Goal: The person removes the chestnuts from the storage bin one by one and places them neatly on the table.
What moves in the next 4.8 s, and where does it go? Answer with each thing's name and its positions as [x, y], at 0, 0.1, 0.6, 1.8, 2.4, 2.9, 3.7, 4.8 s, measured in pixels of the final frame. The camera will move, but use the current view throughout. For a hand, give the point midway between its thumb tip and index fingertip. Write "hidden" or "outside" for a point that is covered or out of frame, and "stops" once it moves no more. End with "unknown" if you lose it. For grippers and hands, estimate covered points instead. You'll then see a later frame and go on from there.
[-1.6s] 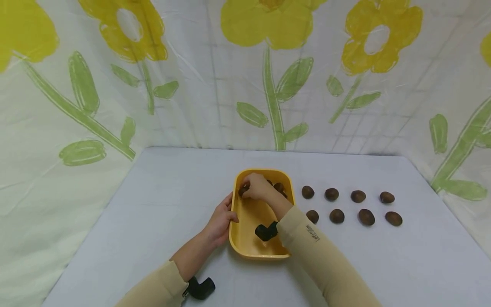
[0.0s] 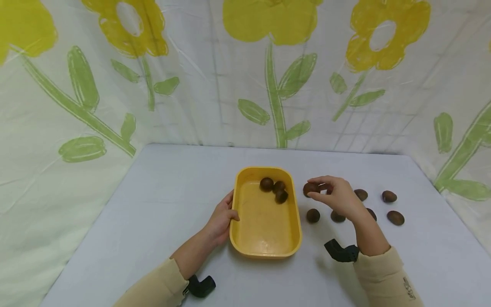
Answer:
brown chestnut: [311, 188] [312, 191] [325, 216] [303, 272] [322, 250] stops
right hand: [306, 189] [309, 193] [317, 217] [300, 275] [314, 259] [312, 252] [296, 191] [257, 191]

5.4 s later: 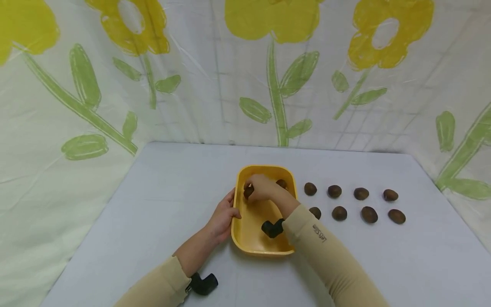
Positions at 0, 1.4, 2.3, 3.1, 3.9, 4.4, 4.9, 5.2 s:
brown chestnut: [249, 191] [311, 203] [358, 234] [350, 243] stops
right hand: [243, 195] [302, 204] [350, 237] [340, 246] [343, 240] [330, 206] [284, 187] [268, 188]

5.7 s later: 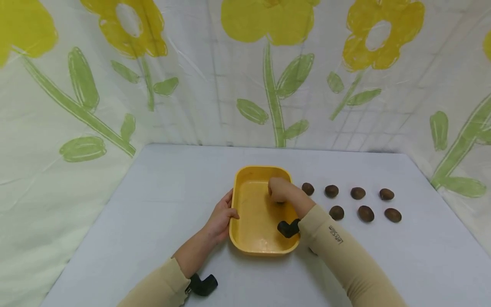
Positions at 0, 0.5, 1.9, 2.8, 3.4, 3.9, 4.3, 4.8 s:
brown chestnut: [272, 194] [264, 192] [293, 180] [350, 191] [375, 214] [379, 231] [375, 240] [376, 243]
right hand: [272, 198] [262, 201] [279, 184] [339, 191] [368, 213] [369, 230] [363, 240] [364, 242]

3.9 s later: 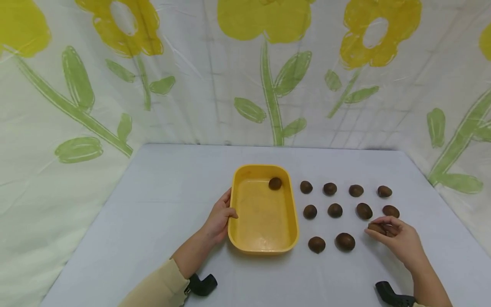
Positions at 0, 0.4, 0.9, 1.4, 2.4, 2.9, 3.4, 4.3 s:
brown chestnut: [377, 229] [373, 238] stops
brown chestnut: [275, 183] [275, 183] [275, 183] [275, 183] [275, 183] [268, 184] [259, 190] [296, 173]
right hand: [367, 228] [361, 238] [362, 240] [357, 213] [265, 183] [264, 189] [257, 196] [285, 179]

